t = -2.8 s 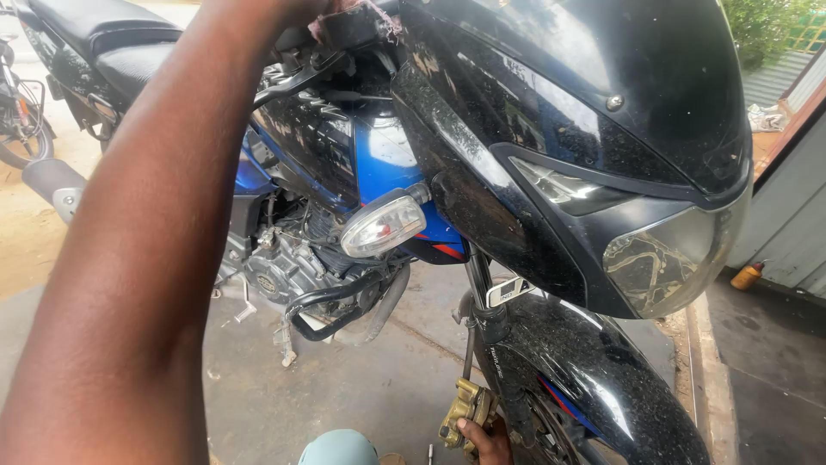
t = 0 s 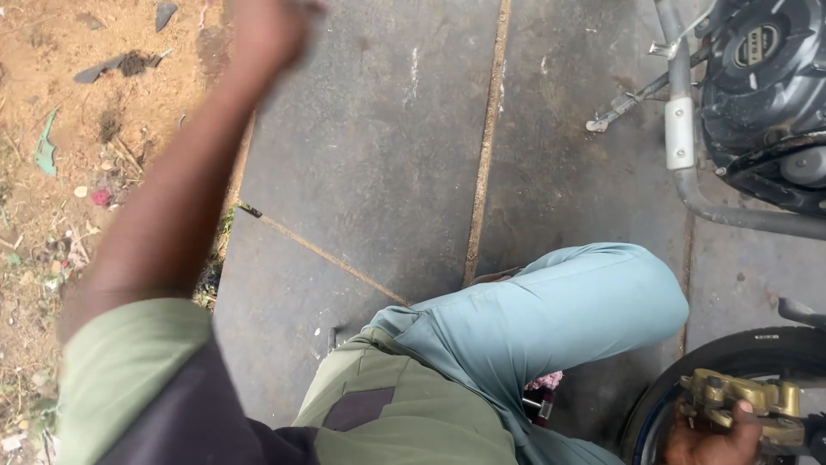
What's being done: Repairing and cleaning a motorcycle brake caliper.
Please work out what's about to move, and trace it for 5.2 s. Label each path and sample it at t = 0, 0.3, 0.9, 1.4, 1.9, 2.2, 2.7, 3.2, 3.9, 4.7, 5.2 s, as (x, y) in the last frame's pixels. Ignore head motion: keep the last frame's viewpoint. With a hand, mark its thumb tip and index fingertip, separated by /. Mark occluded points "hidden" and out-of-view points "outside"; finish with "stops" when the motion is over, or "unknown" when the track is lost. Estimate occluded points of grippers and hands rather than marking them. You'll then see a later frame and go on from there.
brass-colored brake caliper: (742, 407) (749, 414) outside outside outside outside outside outside outside outside outside
right hand: (747, 409)/(742, 388) (750, 418)/(747, 397) outside outside (670, 461)/(671, 451) (536, 442)/(555, 432) outside outside outside outside outside

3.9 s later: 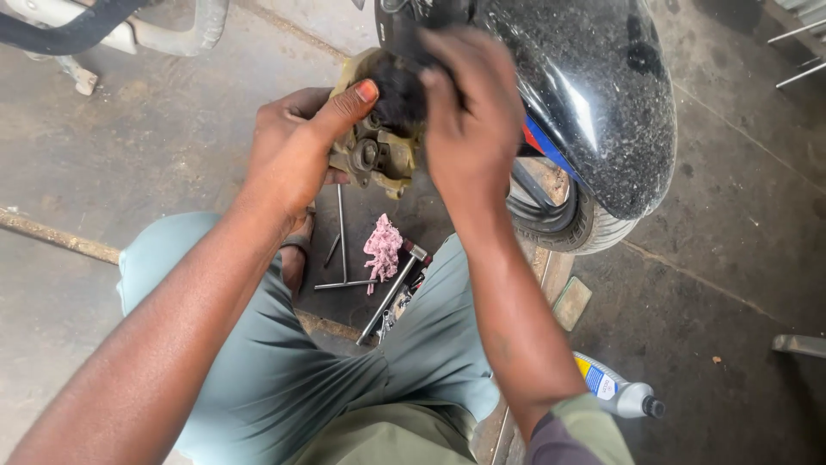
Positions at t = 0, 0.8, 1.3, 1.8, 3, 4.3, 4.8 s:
brass-colored brake caliper: (373, 136) (388, 136) (395, 142) (409, 131) (413, 120) (418, 136) (412, 138)
black cleaning rag: (401, 90) (466, 163) (510, 212) (437, 197) (465, 185) (396, 209) (393, 211)
left hand: (369, 92)/(361, 110) (408, 130)/(359, 118) (401, 125)/(365, 126) (369, 104)/(410, 129) (373, 98)/(405, 137) (388, 138)/(407, 158) (391, 142)/(393, 161)
right hand: (436, 68)/(432, 38) (464, 163)/(462, 149) (490, 213)/(538, 160) (449, 157)/(449, 128) (486, 139)/(462, 126) (398, 210)/(406, 212) (450, 157)/(456, 138)

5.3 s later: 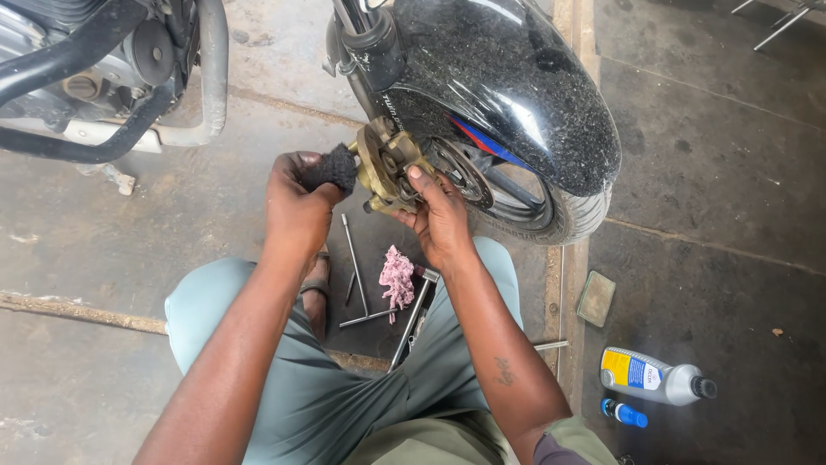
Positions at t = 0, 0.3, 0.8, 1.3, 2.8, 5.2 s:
brass-colored brake caliper: (391, 168) (389, 167) (391, 167) (376, 159) (349, 115) (381, 169)
black cleaning rag: (330, 171) (327, 154) (337, 186) (339, 212) (319, 179) (341, 188)
left hand: (336, 184)/(324, 165) (347, 169)/(327, 188) (336, 167)/(324, 153) (370, 173)/(384, 163) (305, 85)/(357, 104) (339, 132)/(367, 142)
right hand: (417, 170)/(404, 167) (415, 171)/(404, 168) (415, 172)/(405, 164) (425, 179)/(402, 146) (423, 228)/(415, 200) (453, 233)/(461, 229)

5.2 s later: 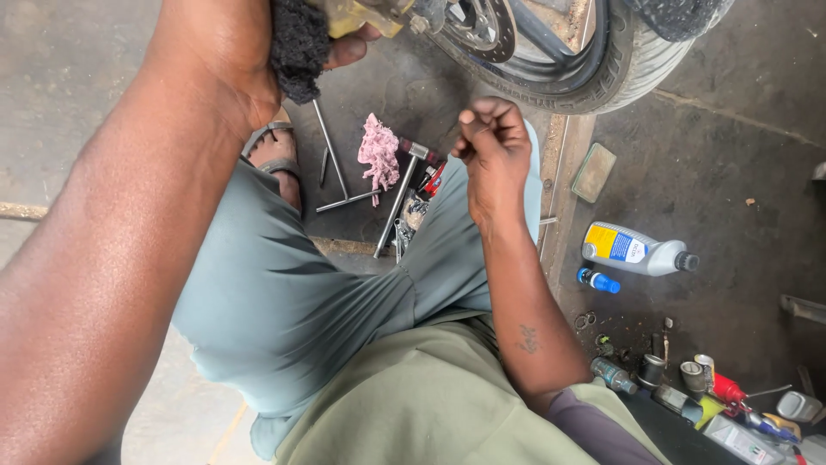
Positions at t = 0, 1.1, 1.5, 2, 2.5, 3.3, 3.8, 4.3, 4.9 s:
brass-colored brake caliper: (368, 13) outside outside outside outside outside (485, 69) (452, 75) (413, 38)
black cleaning rag: (298, 49) (339, 51) (312, 45) (358, 24) (362, 78) (370, 95) (383, 96) (379, 58) (346, 80)
steel T-handle socket wrench: (333, 158) (333, 158) (333, 158) (333, 158) (333, 158) (355, 167) (409, 149) (509, 120) (781, 295)
right hand: (463, 120)/(476, 114) (309, 188)/(301, 162) (358, 195)/(355, 191) (345, 239)/(348, 241) (341, 226)/(345, 227) (358, 201)/(356, 187) (413, 146)/(405, 164) (490, 146)/(495, 159) outside

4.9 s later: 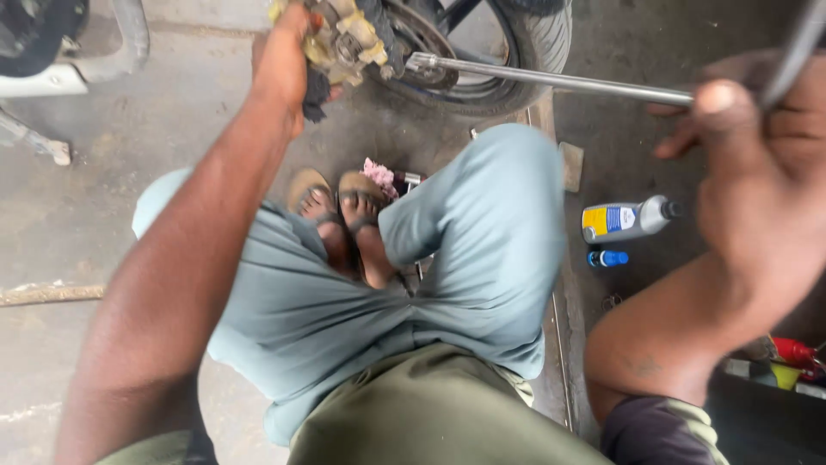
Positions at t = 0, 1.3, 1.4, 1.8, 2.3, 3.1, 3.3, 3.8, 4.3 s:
brass-colored brake caliper: (338, 39) (359, 64) (372, 70) (359, 72) (378, 84) (396, 82) (395, 68) stops
black cleaning rag: (315, 94) (356, 141) (374, 142) (362, 127) (375, 142) (409, 144) (394, 169) (440, 194) (420, 179)
steel T-handle socket wrench: (607, 87) hidden hidden (437, 92) (452, 164) (448, 173) (438, 164) (417, 161) (402, 172)
left hand: (310, 11)/(327, 25) (339, 89)/(365, 84) (358, 97)/(378, 88) (354, 109)/(350, 85) (357, 126)/(366, 100) (408, 125)/(408, 113) (401, 143)/(407, 140) (433, 145)/(449, 157) (407, 127)/(418, 142)

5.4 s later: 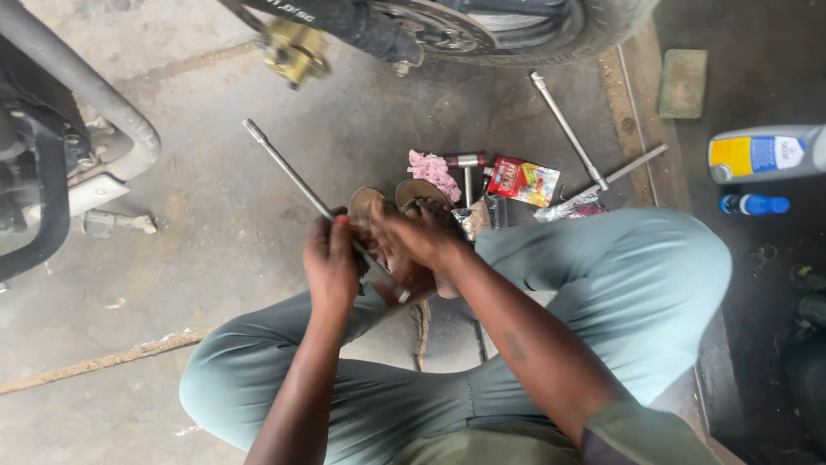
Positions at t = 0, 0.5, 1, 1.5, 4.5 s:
brass-colored brake caliper: (294, 52) (266, 42) (277, 40) (340, 96) (311, 29)
steel T-handle socket wrench: (323, 209) (384, 255) (430, 248) (498, 204) (401, 78)
left hand: (345, 219)/(357, 217) (291, 62)/(229, 44) (315, 55)/(254, 39) (299, 119)/(305, 61) outside
right hand: (376, 193)/(348, 211) (404, 293)/(400, 281) (447, 264)/(441, 275) (523, 277)/(505, 254) (584, 280)/(588, 265)

